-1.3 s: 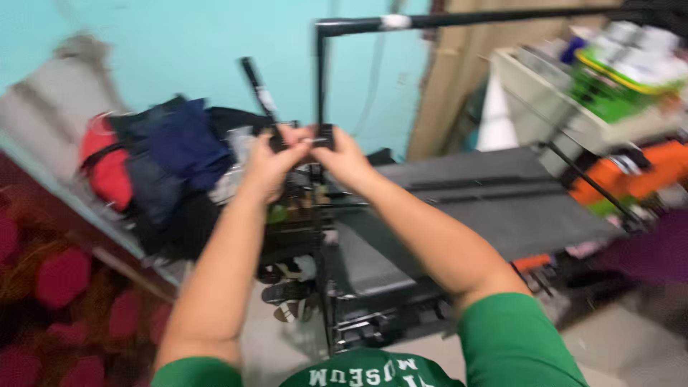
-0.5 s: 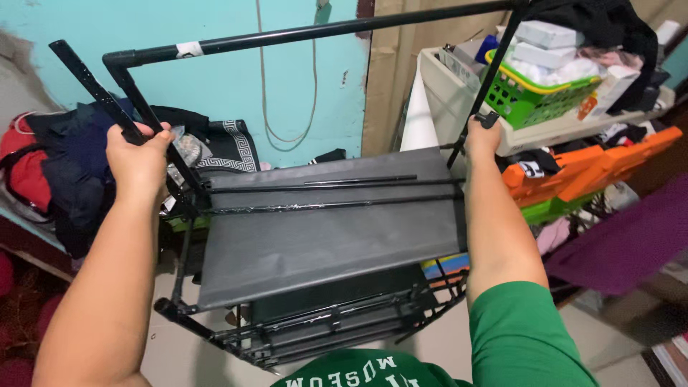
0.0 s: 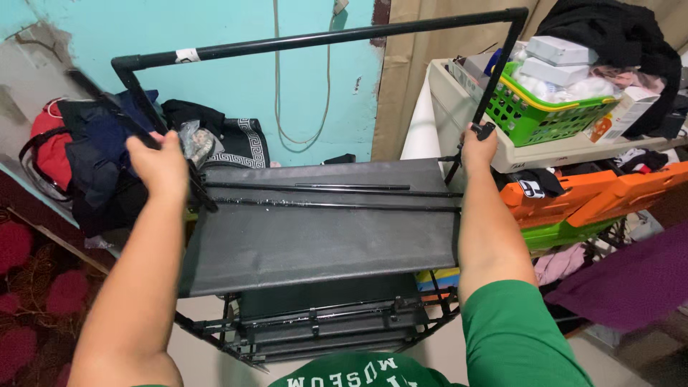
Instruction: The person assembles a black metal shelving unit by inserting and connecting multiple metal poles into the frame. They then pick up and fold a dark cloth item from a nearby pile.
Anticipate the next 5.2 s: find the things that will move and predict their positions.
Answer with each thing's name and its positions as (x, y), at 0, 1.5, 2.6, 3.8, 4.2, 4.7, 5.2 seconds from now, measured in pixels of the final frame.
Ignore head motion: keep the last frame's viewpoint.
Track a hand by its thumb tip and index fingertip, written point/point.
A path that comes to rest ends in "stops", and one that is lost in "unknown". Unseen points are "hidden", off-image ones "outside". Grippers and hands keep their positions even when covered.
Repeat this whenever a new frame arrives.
black U-shaped metal tube frame: (323, 39) (207, 11) (312, 22) (312, 52) (300, 45) (501, 100) (479, 78)
short thick black metal pole: (120, 113) (402, 158) (431, 130) (441, 135) (434, 135) (545, 145) (545, 145)
short thick black metal pole: hidden hidden hidden hidden hidden (329, 127) (245, 83)
black plastic pole connector: (484, 131) (512, 104) (517, 189) (483, 196) (481, 194) (502, 174) (483, 154)
left hand: (171, 131)/(155, 137) (362, 161)/(367, 151) (422, 148)/(417, 136) (423, 156)/(419, 138) (420, 153)/(411, 134) (360, 95)/(349, 79) (254, 65)/(248, 41)
right hand: (469, 127)/(476, 124) (488, 98)/(495, 95) (498, 180)/(503, 179) (468, 190)/(466, 193) (468, 185)/(467, 189) (479, 168)/(484, 173) (458, 149)/(465, 154)

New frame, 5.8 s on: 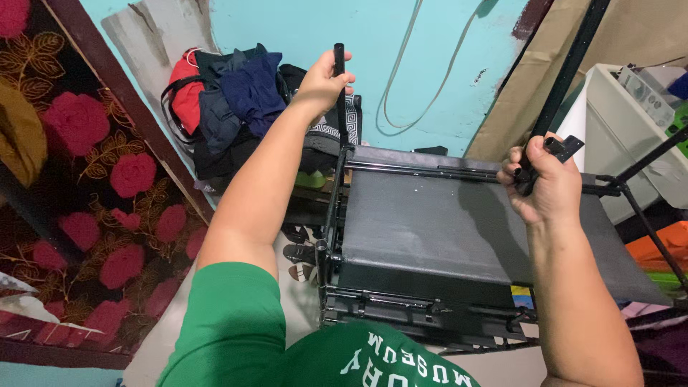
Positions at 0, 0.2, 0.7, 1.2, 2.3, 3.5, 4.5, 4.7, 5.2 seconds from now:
black U-shaped metal tube frame: (570, 67) (565, 65) (562, 67) (563, 68) (566, 69) outside (477, 195) (468, 193) (641, 272)
short thick black metal pole: (341, 97) (344, 98) (348, 101) (350, 101) (360, 110) (432, 216) stops
black plastic pole connector: (559, 151) (552, 149) (550, 150) (550, 150) (552, 149) outside outside outside (687, 333)
left hand: (348, 76)/(348, 57) (349, 80)/(353, 56) (350, 82)/(356, 58) (352, 88)/(356, 72) (372, 102)/(358, 88) (273, 177)/(249, 150) (336, 246)/(324, 227) (331, 253)/(318, 236) (314, 246)/(305, 229)
right hand: (531, 144)/(538, 149) (525, 143)/(531, 150) (523, 142)/(529, 147) (524, 143)/(529, 149) (527, 140)/(532, 146) (678, 235)/(681, 241) outside (681, 323)/outside (664, 320)/(679, 314)

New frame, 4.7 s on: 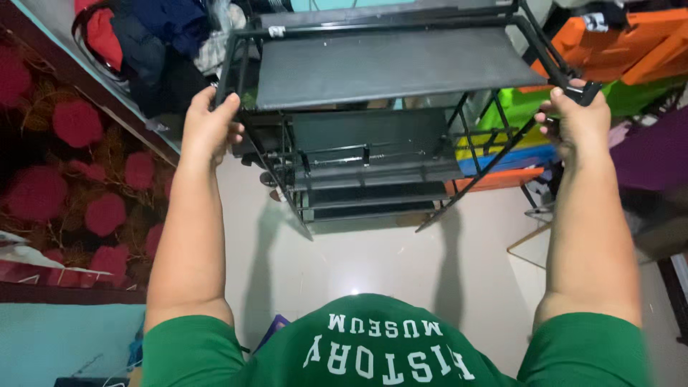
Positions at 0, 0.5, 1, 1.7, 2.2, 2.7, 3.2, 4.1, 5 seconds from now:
black U-shaped metal tube frame: (376, 24) (529, 68) (535, 57) (350, 20) (343, 26) outside stops
black plastic pole connector: (581, 95) (557, 106) (553, 99) (499, 128) (524, 115) (551, 41) outside outside outside
left hand: (234, 102)/(222, 92) (217, 99)/(207, 88) (214, 99)/(206, 86) (165, 111)/(172, 111) (159, 125)/(132, 114) (366, 59)/(360, 32) (415, 51)/(416, 24) outside outside
right hand: (552, 97)/(567, 88) (539, 99)/(554, 93) (546, 97)/(542, 104) (534, 100)/(503, 92) (527, 109)/(515, 95) (538, 57)/(544, 28) (609, 10)/outside outside outside

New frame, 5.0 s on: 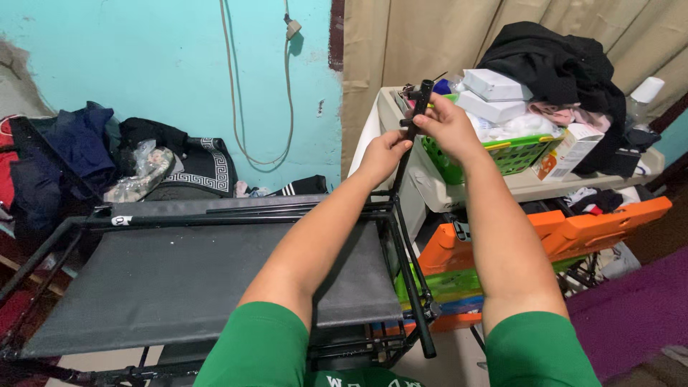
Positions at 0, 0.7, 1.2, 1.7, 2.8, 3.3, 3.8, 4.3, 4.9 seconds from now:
black plastic pole connector: (418, 108) (441, 91) (431, 91) (422, 85) (406, 80) (405, 78) (407, 77) (413, 80) (411, 83)
long thin black metal rod: (247, 212) (247, 212) (285, 209) (281, 202) (199, 122) (190, 116) (189, 112) (195, 97) (199, 112)
short thin black metal rod: (263, 207) (292, 197) (294, 202) (278, 194) (219, 113) (216, 108) (210, 105) (216, 93) (222, 102)
left hand: (409, 144)/(409, 135) (316, 200)/(316, 192) (320, 209)/(320, 196) (310, 193)/(314, 183) (263, 105)/(272, 96) (258, 105)/(275, 96) (256, 97)/(271, 89) (258, 97)/(280, 83) (272, 100)/(278, 89)
right hand: (418, 120)/(415, 96) (435, 108)/(435, 84) (427, 105)/(429, 83) (419, 100)/(418, 78) (402, 96)/(401, 74) (401, 95)/(399, 72) (402, 96)/(400, 70) (407, 98)/(404, 74) (406, 99)/(405, 74)

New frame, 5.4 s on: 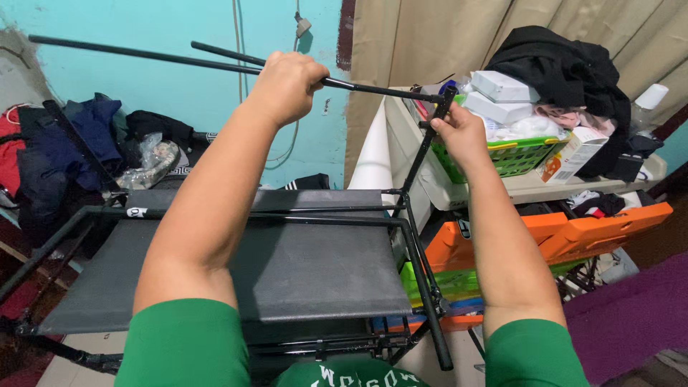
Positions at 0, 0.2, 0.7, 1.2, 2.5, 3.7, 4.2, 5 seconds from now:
black plastic pole connector: (442, 108) (442, 110) (450, 111) (452, 109) (448, 104) (464, 115) (463, 118) (466, 126)
long thin black metal rod: (242, 69) (241, 82) (254, 80) (283, 103) (293, 107) stops
long thin black metal rod: (269, 211) (269, 211) (269, 211) (269, 211) hidden (298, 150) (296, 140) (300, 126)
short thin black metal rod: (273, 66) (276, 76) (287, 73) (297, 96) (328, 157) (322, 224) stops
left hand: (314, 85)/(324, 83) (312, 93)/(324, 89) (321, 94)/(333, 92) (323, 110)/(330, 105) (373, 172)/(380, 168) (344, 149)/(359, 140) (348, 142)/(364, 132) (359, 138)/(373, 132)
right hand: (433, 123)/(435, 102) (432, 124)/(434, 104) (439, 126)/(440, 109) (437, 124)/(438, 112) (440, 121)/(445, 100) (453, 136)/(455, 118) (454, 138)/(455, 119) (454, 145)/(458, 127)

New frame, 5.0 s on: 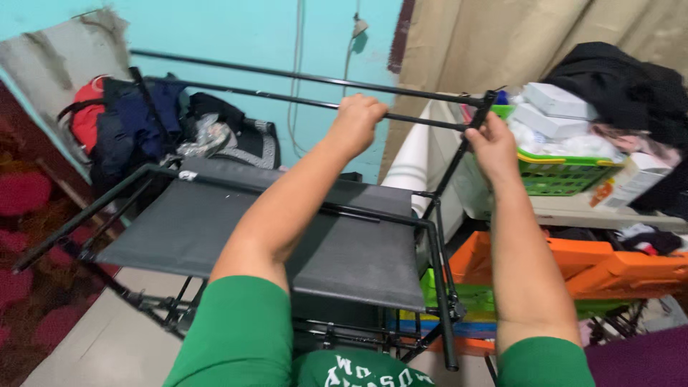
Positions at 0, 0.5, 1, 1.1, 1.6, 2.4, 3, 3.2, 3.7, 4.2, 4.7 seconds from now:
black plastic pole connector: (482, 112) (472, 105) (455, 97) (455, 97) (455, 97) hidden hidden hidden hidden hidden hidden
long thin black metal rod: (306, 102) (307, 107) (291, 108) (291, 108) (291, 108) (291, 108) hidden hidden hidden hidden hidden
left hand: (368, 119)/(384, 113) (360, 122)/(371, 111) (320, 166)/(325, 146) (302, 179)/(304, 158) (260, 232)/(258, 215) (204, 279)/(204, 255) (158, 297)/(154, 277) (150, 293)/(147, 273) (136, 272)/(134, 252) (130, 208)/(131, 192) (154, 149)/(153, 136)
right hand: (468, 132)/(474, 113) (457, 128)/(459, 108) (442, 138)/(457, 118) (429, 153)/(444, 134) (324, 222)/(324, 201) (198, 282)/(198, 260) (145, 299)/(150, 280) (136, 290)/(141, 275) (141, 267)/(145, 253) (139, 206)/(147, 196) (160, 145)/(165, 139)

